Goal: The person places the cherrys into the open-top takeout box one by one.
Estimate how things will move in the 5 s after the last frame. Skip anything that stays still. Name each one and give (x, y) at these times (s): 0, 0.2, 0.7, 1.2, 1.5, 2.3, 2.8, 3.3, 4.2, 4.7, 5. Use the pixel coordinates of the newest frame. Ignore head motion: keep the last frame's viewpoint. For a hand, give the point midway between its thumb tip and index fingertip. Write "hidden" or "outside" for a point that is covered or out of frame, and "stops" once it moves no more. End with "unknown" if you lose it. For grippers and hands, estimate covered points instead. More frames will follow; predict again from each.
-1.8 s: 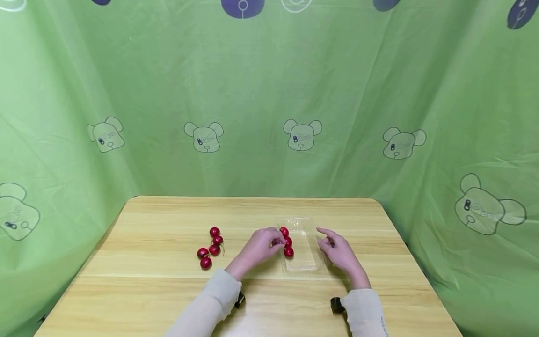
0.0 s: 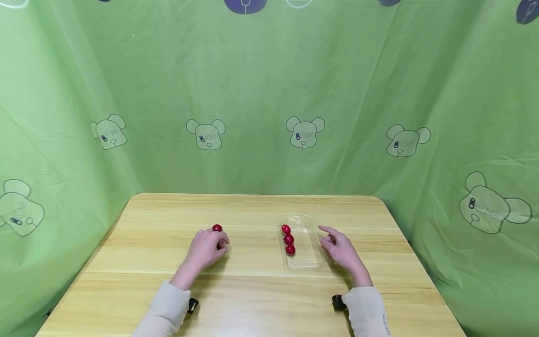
red cherry: hidden hidden hidden hidden hidden (224, 230) (226, 228) (233, 227) (254, 225) (273, 234) (277, 237)
left hand: (241, 245) (243, 248) (243, 246) (241, 240) (240, 235) (240, 227) (242, 224) (247, 222) (267, 221) (285, 228) (289, 232)

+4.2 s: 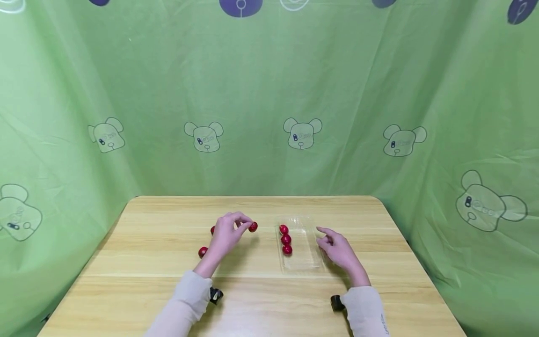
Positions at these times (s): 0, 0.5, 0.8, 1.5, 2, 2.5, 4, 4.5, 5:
red cherry: (253, 227) (271, 235) (275, 238) (285, 250) (286, 255) stops
left hand: (265, 222) (283, 229) (288, 232) (296, 242) (298, 248) (298, 249) (291, 245) (265, 234) (232, 230)

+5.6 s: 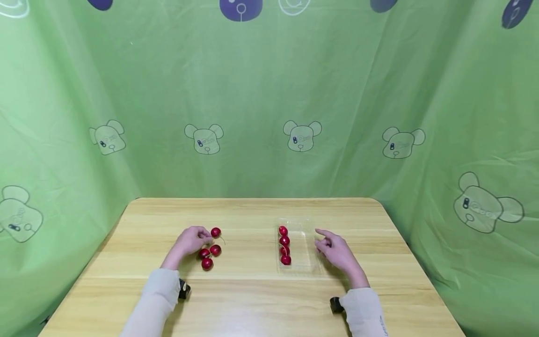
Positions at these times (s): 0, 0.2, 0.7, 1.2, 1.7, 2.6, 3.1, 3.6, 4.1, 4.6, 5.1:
red cherry: (204, 254) (204, 254) (204, 254) (203, 252) (208, 246) (225, 241) (243, 237) (264, 235) (278, 231) (284, 230) (285, 233)
left hand: (226, 238) (226, 240) (225, 239) (224, 234) (227, 228) (240, 223) (253, 222) (271, 221) (284, 218) (291, 220) (295, 223)

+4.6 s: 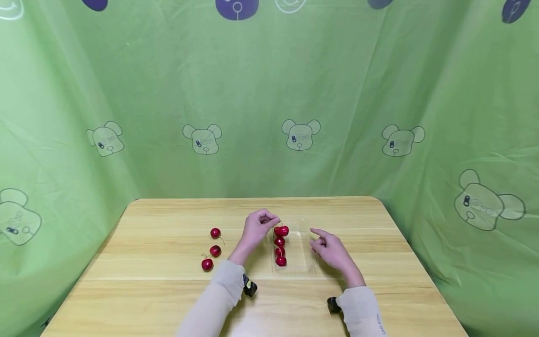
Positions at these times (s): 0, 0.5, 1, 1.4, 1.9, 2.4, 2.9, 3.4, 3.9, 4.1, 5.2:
left hand: (291, 220) (295, 223) (294, 225) (293, 226) (293, 226) (292, 226) (291, 225) (289, 224) (271, 223) (254, 224) (218, 253)

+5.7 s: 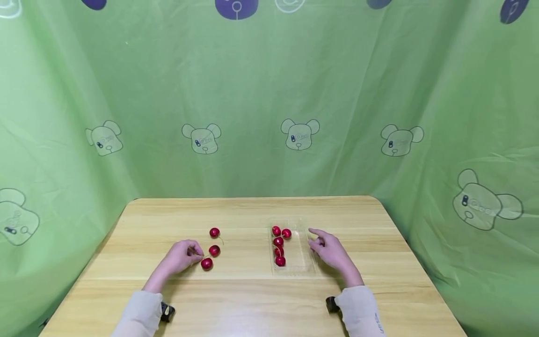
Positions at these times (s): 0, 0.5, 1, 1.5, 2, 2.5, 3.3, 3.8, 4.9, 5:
red cherry: (206, 264) (208, 262) (208, 258) (207, 251) (212, 247) (223, 242) (246, 236) (258, 234) (277, 239) (278, 239)
left hand: (216, 255) (214, 256) (211, 253) (211, 248) (215, 244) (226, 241) (250, 234) (261, 232) (280, 234) (281, 235)

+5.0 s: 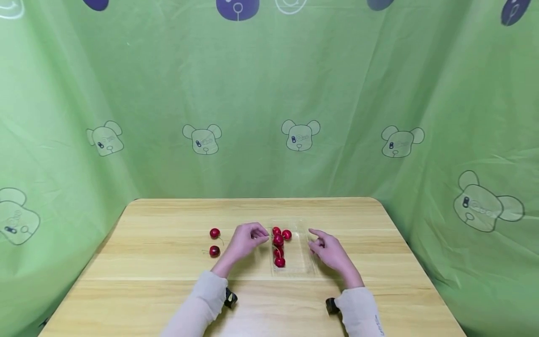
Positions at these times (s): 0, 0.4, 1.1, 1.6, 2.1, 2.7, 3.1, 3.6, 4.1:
red cherry: (278, 240) (281, 241) (283, 243) (285, 245) stops
left hand: (281, 236) (285, 238) (289, 238) (292, 240) (291, 240) (291, 239) (286, 237) (268, 235) (240, 235)

